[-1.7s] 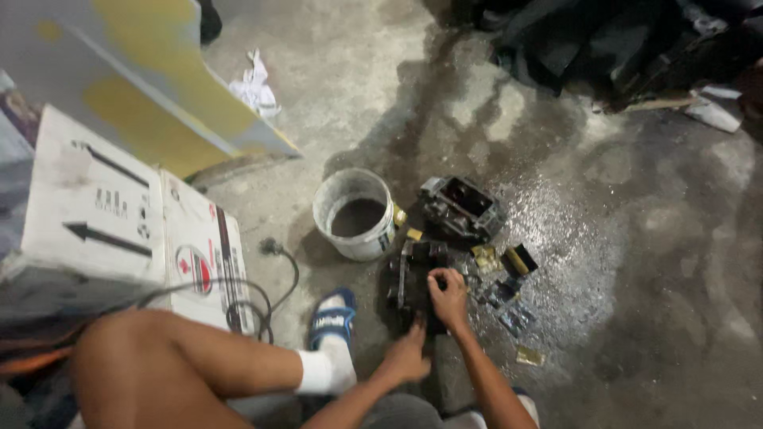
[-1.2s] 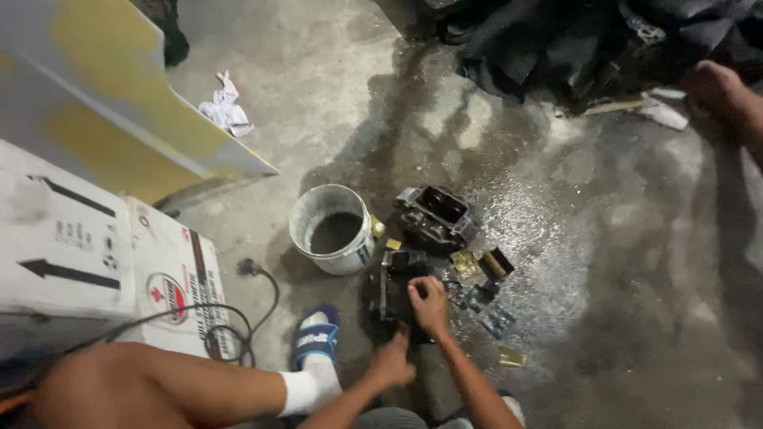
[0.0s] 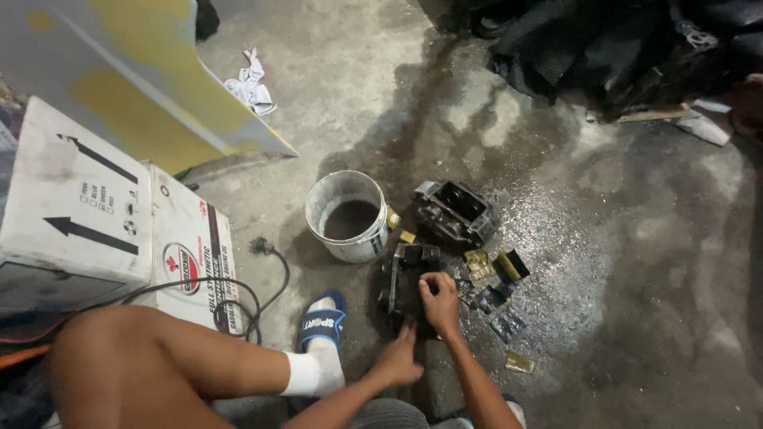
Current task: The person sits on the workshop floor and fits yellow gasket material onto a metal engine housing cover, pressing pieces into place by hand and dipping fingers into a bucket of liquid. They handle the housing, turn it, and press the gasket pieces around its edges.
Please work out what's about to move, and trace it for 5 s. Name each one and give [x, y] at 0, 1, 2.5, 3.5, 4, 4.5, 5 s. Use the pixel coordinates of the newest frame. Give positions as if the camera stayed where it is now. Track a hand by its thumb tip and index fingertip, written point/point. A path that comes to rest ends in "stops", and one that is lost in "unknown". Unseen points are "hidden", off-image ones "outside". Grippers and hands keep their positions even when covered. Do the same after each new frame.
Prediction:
small folded yellow-and-black sheet: [410, 322] [413, 326] [412, 333] [416, 331] [424, 340] [437, 355] [428, 365]
left hand: [422, 364]/[412, 312] [412, 369]/[412, 320] [427, 382]/[417, 329] [418, 373]/[416, 328] [417, 374]/[423, 332] [435, 382]/[438, 359] [449, 402]/[452, 405]
right hand: [422, 281]/[425, 280] [424, 282]/[426, 280] [426, 290]/[429, 289] [427, 285]/[430, 284] [430, 282]/[434, 278] [349, 240]/[348, 236] [353, 260]/[355, 264]

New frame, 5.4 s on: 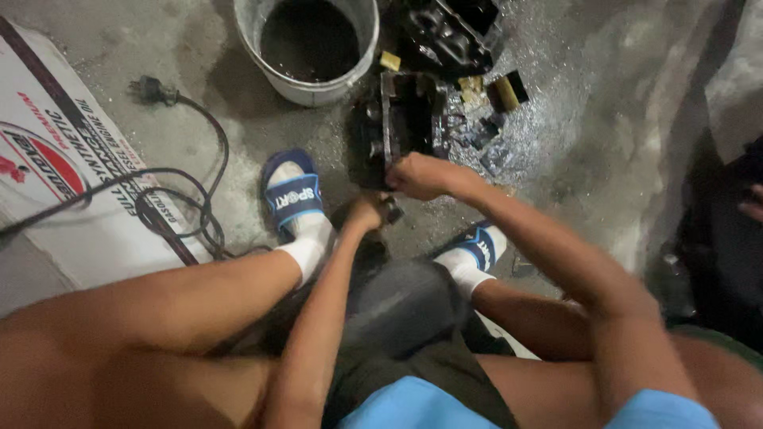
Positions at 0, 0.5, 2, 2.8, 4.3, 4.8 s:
dark metal housing (brake caliper): [408, 125] [408, 125] [394, 128] stops
small folded yellow-and-black sheet: [390, 207] [390, 163] hidden [376, 171] [384, 173] [387, 171]
left hand: [393, 200]/[395, 198] [390, 167]/[393, 159] outside [374, 189]/[377, 165] [393, 200]/[389, 175] [389, 206]/[389, 169]
right hand: [395, 184]/[389, 182] [444, 117]/[443, 105] [402, 142]/[418, 123] [399, 133]/[420, 115] [390, 134]/[418, 113] [393, 135]/[420, 113]

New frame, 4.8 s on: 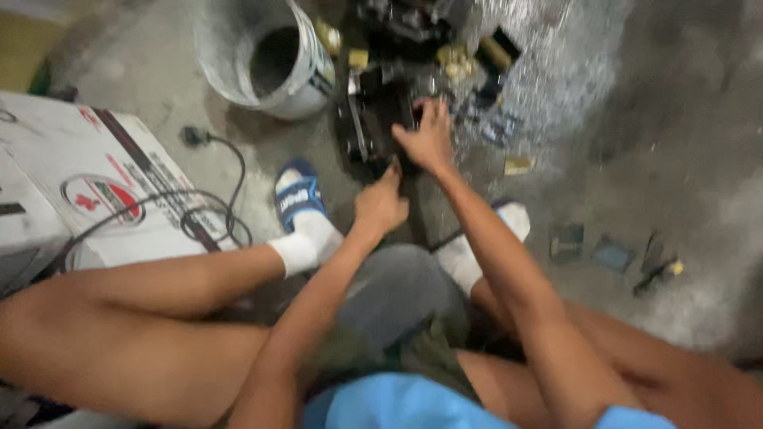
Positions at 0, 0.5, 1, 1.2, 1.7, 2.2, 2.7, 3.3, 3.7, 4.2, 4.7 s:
small folded yellow-and-black sheet: [395, 164] [394, 165] [394, 162] [393, 168] [387, 216] [388, 170] [388, 159] [389, 179] [386, 168] [384, 171] [382, 174]
left hand: [402, 198]/[398, 163] [395, 198]/[393, 166] [402, 199]/[391, 166] [405, 198]/[397, 163] [383, 220]/[384, 216] [389, 175]/[386, 175] [385, 169]/[390, 164] [388, 180]/[394, 177] [389, 173]/[387, 178] [382, 175]/[381, 179] [380, 177]/[379, 180]

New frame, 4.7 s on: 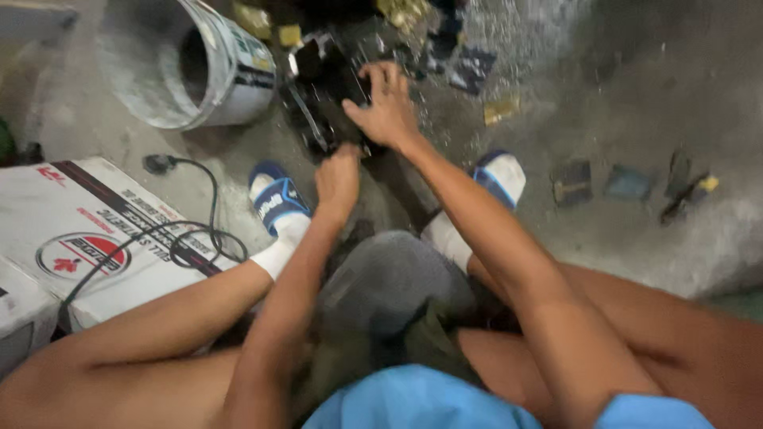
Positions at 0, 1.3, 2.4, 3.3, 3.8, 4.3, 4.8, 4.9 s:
small folded yellow-and-black sheet: [358, 149] hidden [372, 139] [357, 150] [358, 149] [364, 155] [166, 69] [191, 62]
left hand: [356, 153]/[357, 156] [381, 150]/[384, 149] [370, 151]/[374, 147] [359, 164]/[364, 157] [361, 164]/[363, 159] [360, 167]/[366, 161] [172, 69]/[164, 57] [201, 61]/[197, 51]
right hand: [347, 104]/[364, 68] [482, 241]/[473, 233] [382, 102]/[387, 74] [335, 89]/[351, 59] [336, 88]/[351, 58] [335, 86]/[350, 58] [351, 87]/[361, 60] [356, 84]/[364, 62]

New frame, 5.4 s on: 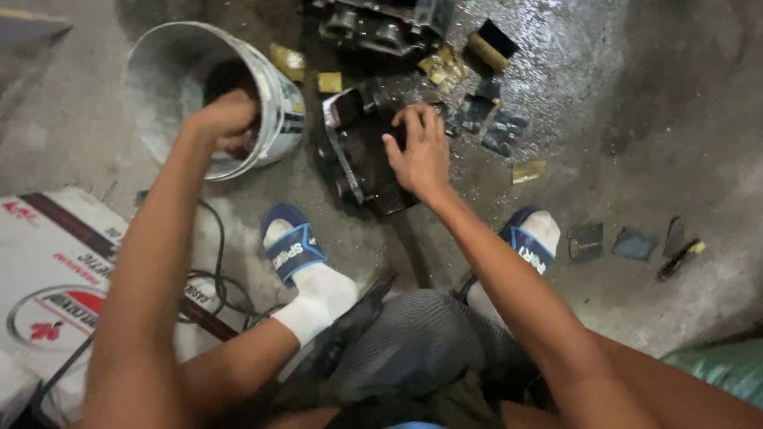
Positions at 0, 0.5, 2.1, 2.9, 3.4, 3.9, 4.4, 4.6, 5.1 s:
dark metal housing (brake caliper): [372, 148] [365, 138] [384, 145] [364, 137] [362, 133] [364, 136] [368, 126] [367, 119] [367, 128]
small folded yellow-and-black sheet: [306, 153] [388, 200] hidden [371, 187] [370, 168] hidden hidden hidden hidden
left hand: [264, 112]/[261, 112] [383, 212]/[393, 199] [320, 120]/[314, 105] [385, 202]/[380, 188] [390, 206]/[380, 182] [398, 201]/[385, 171] [398, 178]/[377, 153] [399, 173]/[377, 147] [409, 197]/[385, 167]
right hand: [387, 139]/[400, 121] [377, 134]/[390, 113] [407, 134]/[425, 118] [371, 121]/[386, 102] [369, 113]/[383, 94] [372, 107]/[387, 87] [374, 98]/[390, 78] stops

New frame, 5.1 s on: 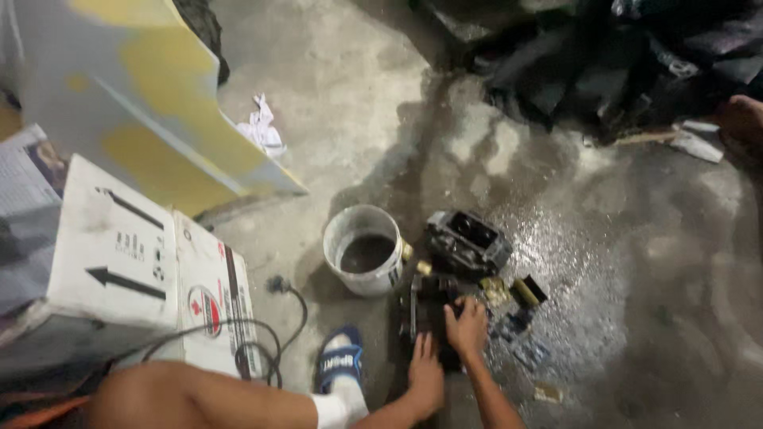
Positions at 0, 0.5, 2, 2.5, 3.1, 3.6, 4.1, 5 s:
small folded yellow-and-black sheet: hidden hidden hidden hidden [387, 256] [428, 272] [370, 245] [348, 285]
left hand: [442, 396]/[431, 360] [436, 411]/[426, 369] [419, 342]/[425, 341] [372, 281]/[374, 280] [394, 277]/[394, 270] [419, 280]/[430, 278] [367, 241]/[373, 238] [353, 274]/[356, 270]
right hand: [446, 302]/[461, 297] [444, 303]/[458, 298] [447, 306]/[463, 298] [454, 318]/[467, 310] [453, 319]/[467, 309] [430, 319]/[437, 316] [372, 248]/[382, 266] [377, 302]/[387, 305]

